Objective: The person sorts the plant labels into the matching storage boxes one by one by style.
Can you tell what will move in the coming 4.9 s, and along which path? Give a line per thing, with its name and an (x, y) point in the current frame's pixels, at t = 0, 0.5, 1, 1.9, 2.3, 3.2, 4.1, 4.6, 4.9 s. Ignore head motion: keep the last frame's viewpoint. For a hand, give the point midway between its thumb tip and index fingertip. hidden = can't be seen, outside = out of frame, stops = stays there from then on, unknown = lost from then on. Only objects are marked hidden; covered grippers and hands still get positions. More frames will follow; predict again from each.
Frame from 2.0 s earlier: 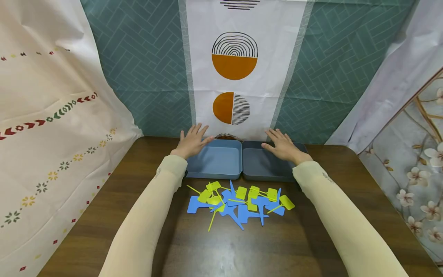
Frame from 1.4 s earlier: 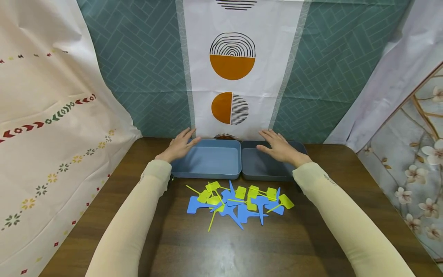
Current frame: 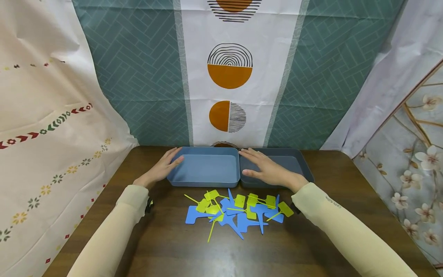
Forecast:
left hand: (179, 152) (176, 155) (171, 156) (171, 166) stops
right hand: (240, 162) (238, 173) (232, 186) (229, 193) (226, 198) (211, 206) (197, 208) (203, 214) (202, 217)

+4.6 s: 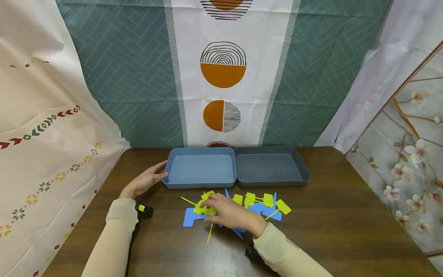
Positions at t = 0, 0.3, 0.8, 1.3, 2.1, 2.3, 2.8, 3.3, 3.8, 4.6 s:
blue T-shaped plant label: (192, 217) (192, 217) (192, 217) (193, 222) (200, 211) (201, 211) (212, 200) (222, 191) (231, 184) (252, 166)
right hand: (200, 216) (200, 219) (202, 222) (204, 218) (209, 212) (211, 211) (217, 200) (225, 193) (234, 185) (255, 169)

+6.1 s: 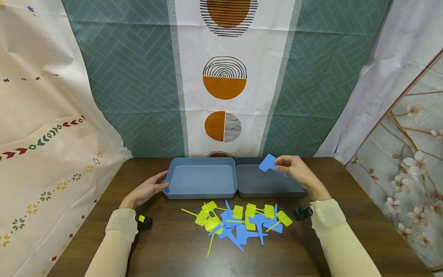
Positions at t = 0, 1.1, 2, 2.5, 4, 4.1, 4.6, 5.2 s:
blue T-shaped plant label: (269, 164) (276, 168) (267, 174) (265, 178) stops
right hand: (272, 167) (281, 167) (272, 166) (272, 164) (267, 188) (268, 191) (275, 211) (278, 223)

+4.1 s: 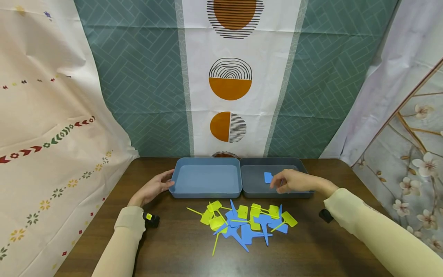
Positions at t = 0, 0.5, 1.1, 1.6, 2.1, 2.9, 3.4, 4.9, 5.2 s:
yellow-green plant label: (289, 220) (289, 220) (289, 220) (288, 219) (291, 221) (287, 211) (276, 190) (228, 167) (224, 170)
right hand: (273, 191) (280, 211) (283, 223) (283, 223) (287, 221) (284, 211) (272, 190) (223, 164) (219, 166)

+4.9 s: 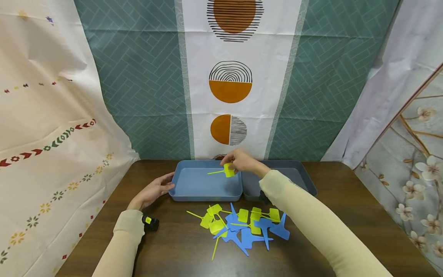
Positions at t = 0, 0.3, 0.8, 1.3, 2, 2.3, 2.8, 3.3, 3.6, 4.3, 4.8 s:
yellow-green plant label: (228, 170) (225, 173) (220, 171) (219, 174) (225, 185) stops
right hand: (223, 167) (219, 169) (215, 167) (214, 166) (218, 168) (228, 165) (245, 172) (250, 185) (259, 198) (278, 216) (281, 218)

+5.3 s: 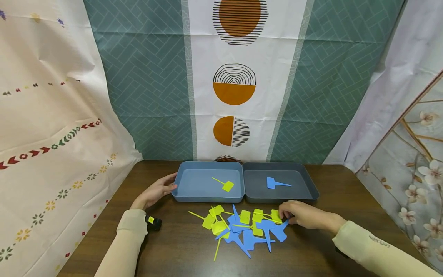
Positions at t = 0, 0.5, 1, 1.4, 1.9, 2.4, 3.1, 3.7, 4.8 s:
blue T-shaped plant label: (280, 231) (277, 225) (280, 225) (285, 226) (282, 217) (283, 205) (286, 173) (282, 165) (283, 171)
right hand: (283, 222) (285, 222) (290, 222) (290, 224) (289, 221) (288, 209) (291, 177) (285, 165) (286, 167)

